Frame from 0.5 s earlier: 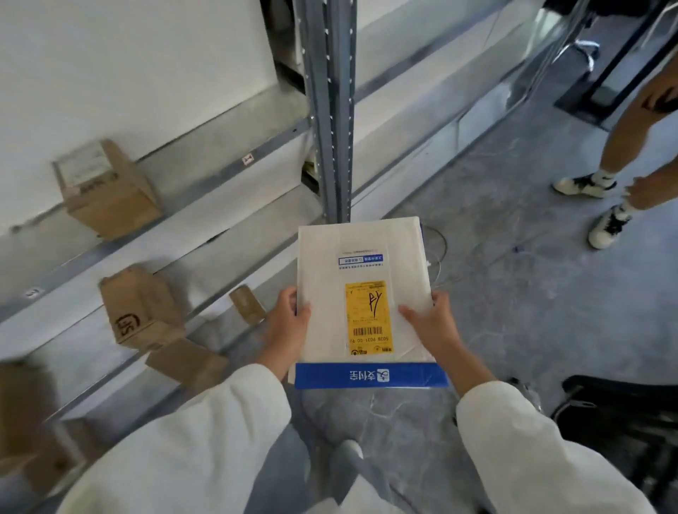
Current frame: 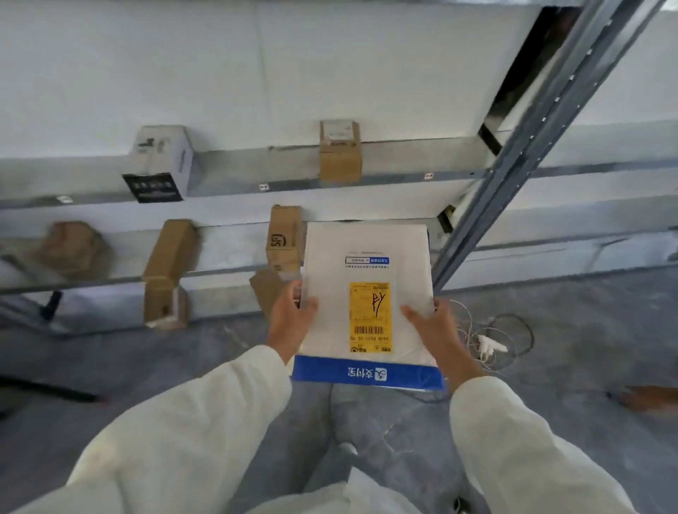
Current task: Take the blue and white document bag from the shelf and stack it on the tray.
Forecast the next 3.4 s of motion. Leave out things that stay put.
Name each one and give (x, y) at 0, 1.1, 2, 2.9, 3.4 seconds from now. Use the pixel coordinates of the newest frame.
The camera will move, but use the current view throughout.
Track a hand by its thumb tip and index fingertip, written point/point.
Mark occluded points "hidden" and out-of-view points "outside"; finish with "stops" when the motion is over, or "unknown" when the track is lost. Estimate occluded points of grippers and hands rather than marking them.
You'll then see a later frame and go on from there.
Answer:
blue and white document bag with yellow label: (367, 305) outside outside outside outside
left hand: (317, 294)/(313, 283) outside outside outside outside
right hand: (402, 306)/(426, 304) outside outside outside outside

